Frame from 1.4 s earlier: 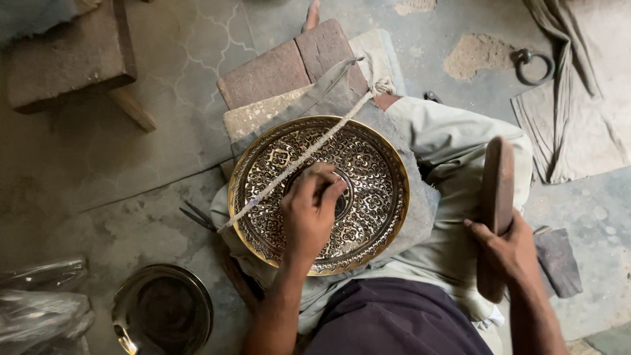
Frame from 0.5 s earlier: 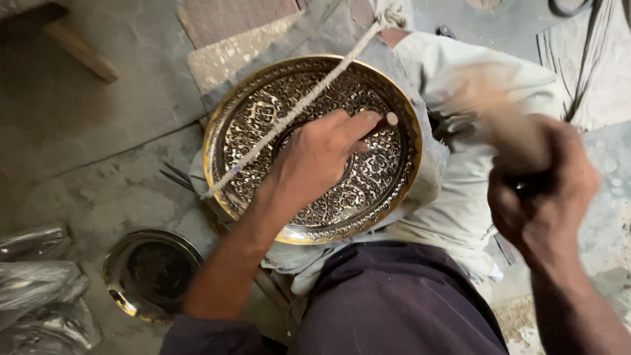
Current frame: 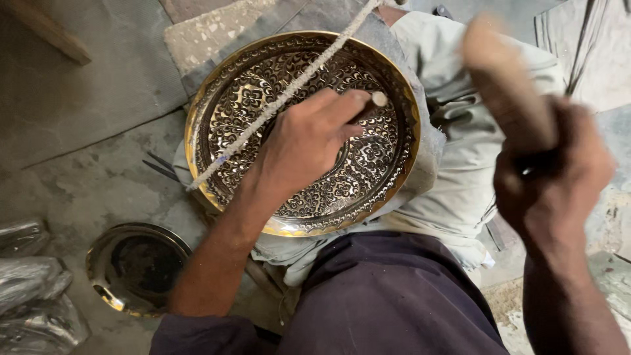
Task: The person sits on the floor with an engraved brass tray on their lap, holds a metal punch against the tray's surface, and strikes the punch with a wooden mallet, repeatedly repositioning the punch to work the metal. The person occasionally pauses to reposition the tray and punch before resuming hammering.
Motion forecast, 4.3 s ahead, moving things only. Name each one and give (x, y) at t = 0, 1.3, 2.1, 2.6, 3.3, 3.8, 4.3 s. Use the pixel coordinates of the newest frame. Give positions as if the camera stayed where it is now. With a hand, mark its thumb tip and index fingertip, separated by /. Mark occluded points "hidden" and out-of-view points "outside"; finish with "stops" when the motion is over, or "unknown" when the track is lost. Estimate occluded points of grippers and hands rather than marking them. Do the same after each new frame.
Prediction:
wooden mallet stick: (518, 106) (560, 113) (494, 143) (554, 136) (544, 137) (553, 128) (537, 74)
small engraving punch: (367, 106) (380, 111) (397, 121) (380, 110) (400, 125) (346, 106) (308, 111)
left hand: (361, 126)/(370, 98) (362, 124)/(379, 99) (364, 129)/(389, 113) (363, 130)/(374, 101) (362, 133)/(389, 119) (352, 126)/(348, 101) (333, 116)/(317, 110)
right hand: (528, 139)/(540, 110) (525, 155)/(538, 126) (501, 158)/(516, 136) (530, 158)/(558, 120) (509, 165)/(537, 140) (539, 158)/(543, 138) (522, 118)/(515, 87)

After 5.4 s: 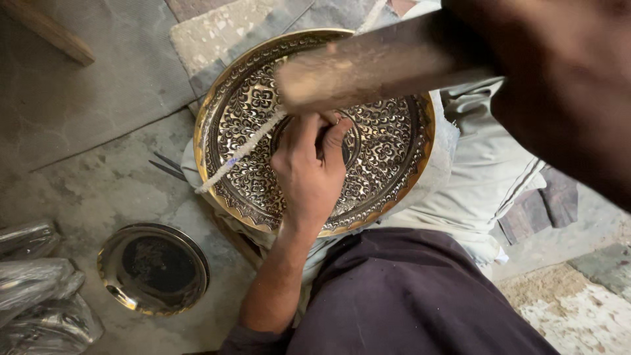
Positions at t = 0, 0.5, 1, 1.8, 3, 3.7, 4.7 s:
wooden mallet stick: (434, 51) (490, 58) (545, 134) (494, 149) hidden hidden hidden
small engraving punch: (328, 115) (349, 107) (411, 126) (414, 121) (324, 97) (326, 96) (337, 101)
left hand: (348, 119)/(331, 117) (360, 120)/(352, 90) (375, 127)/(396, 121) (381, 121)/(393, 115) (341, 111)/(321, 91) (343, 114)/(326, 88) (346, 117)/(343, 85)
right hand: (504, 51)/(445, 10) (543, 89)/(526, 49) (498, 167)/(536, 147) (492, 158)/(528, 140) unknown

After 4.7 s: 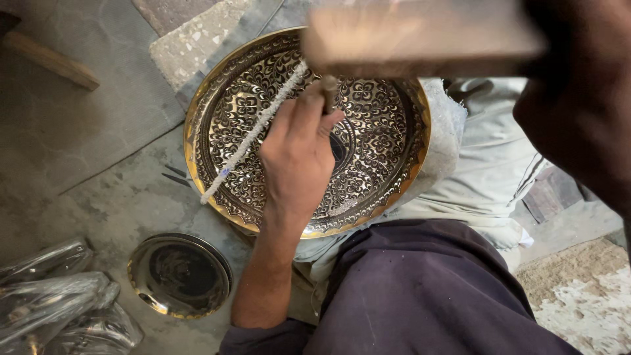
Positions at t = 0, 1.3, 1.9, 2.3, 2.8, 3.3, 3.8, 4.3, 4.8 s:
wooden mallet stick: hidden hidden hidden (484, 72) (436, 108) (436, 111) (484, 77) (559, 121) (543, 121)
small engraving punch: (328, 96) (333, 104) (335, 125) hidden hidden hidden (349, 117) (186, 267) (233, 203)
left hand: (339, 111)/(332, 80) (342, 112)/(330, 86) (353, 131)/(338, 118) (347, 134)/(336, 116) (330, 155)/(324, 148) (341, 150)/(329, 144) (358, 126)/(344, 112) (206, 249)/(177, 255) (257, 198)/(238, 189)

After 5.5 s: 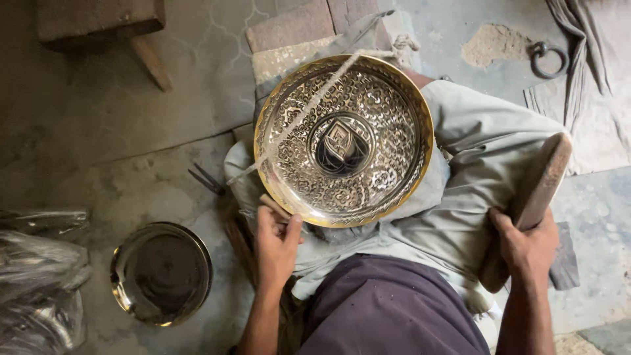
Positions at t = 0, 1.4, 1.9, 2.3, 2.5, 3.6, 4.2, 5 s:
wooden mallet stick: (527, 210) (411, 138) (472, 184) (499, 195) (484, 210) (419, 131) (413, 138) (450, 110)
small engraving punch: (278, 210) hidden (378, 153) (393, 166) (395, 171) hidden (311, 161) (344, 151)
left hand: (299, 216)/(287, 212) (343, 162)/(333, 155) (360, 165)/(382, 142) (371, 165)/(396, 159) (370, 166)/(396, 162) (345, 161)/(335, 155) (335, 166)/(320, 158) (353, 162)/(342, 146)
right hand: (496, 214)/(520, 202) (459, 155)/(423, 102) (484, 204)/(496, 167) (465, 221)/(493, 196) (458, 230)/(484, 207) (459, 127)/(423, 102) (465, 139)/(428, 110) (473, 132)/(436, 99)

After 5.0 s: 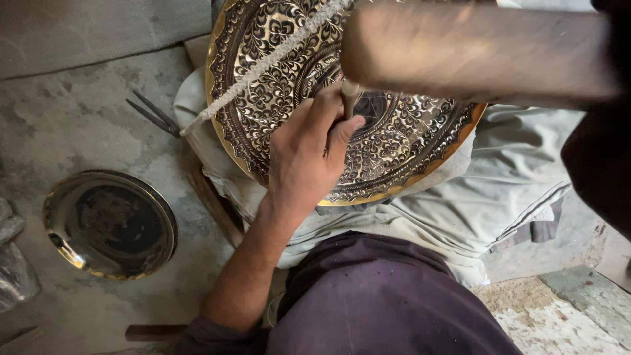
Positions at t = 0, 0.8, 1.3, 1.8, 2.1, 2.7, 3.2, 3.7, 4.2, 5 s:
wooden mallet stick: (532, 57) (533, 54) (579, 57) (570, 66) (498, 79) (571, 81) (511, 100) (592, 88) (537, 60) (532, 156)
small engraving punch: (349, 101) (346, 101) (345, 103) (347, 102) (348, 103) (352, 100) (353, 103) (353, 92) (319, 108) (397, 124)
left hand: (361, 118)/(348, 93) (358, 120)/(345, 93) (356, 120)/(345, 92) (357, 122)/(347, 94) (358, 122)/(350, 88) (358, 122)/(353, 87) (360, 117)/(355, 83) (363, 114)/(354, 75) (343, 120)/(322, 115) (350, 123)/(393, 111)
right hand: (552, 96)/(521, 35) (554, 101)/(529, 39) (557, 79)/(562, 31) (539, 110)/(551, 46) (563, 102)/(558, 55) (539, 119)/(558, 60) (555, 133)/(550, 77) (549, 119)/(547, 73) (529, 103)/(529, 52) (513, 180)/(537, 160)

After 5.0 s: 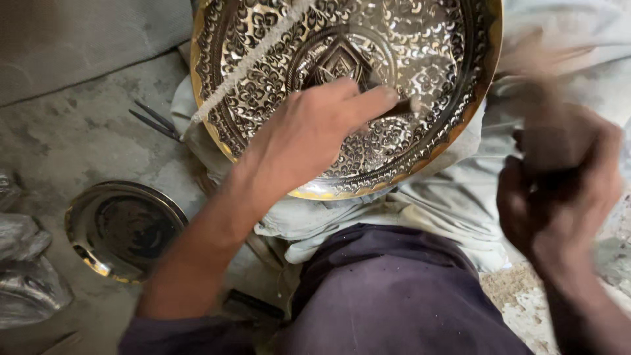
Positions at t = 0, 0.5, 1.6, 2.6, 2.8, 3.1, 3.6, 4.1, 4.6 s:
wooden mallet stick: (547, 128) (508, 168) (508, 71) (460, 170) (485, 135) (516, 77) (513, 47) (490, 65) (478, 87)
small engraving punch: (397, 107) (392, 94) (314, 87) (369, 108) (317, 70) (322, 85) (326, 82) (329, 84) (332, 87)
left hand: (349, 112)/(392, 95) (373, 105)/(400, 81) (338, 109)/(326, 90) (332, 118)/(373, 106) (325, 95)/(318, 56) (332, 107)/(325, 72) (334, 106)/(323, 81) (332, 107)/(327, 83) (335, 106)/(329, 82)
right hand: (528, 155)/(552, 131) (478, 200)/(509, 171) (491, 75)/(479, 24) (460, 184)/(468, 144) (474, 153)/(500, 113) (512, 98)/(522, 32) (493, 80)/(504, 4) (495, 92)/(506, 8) (497, 112)/(481, 39)

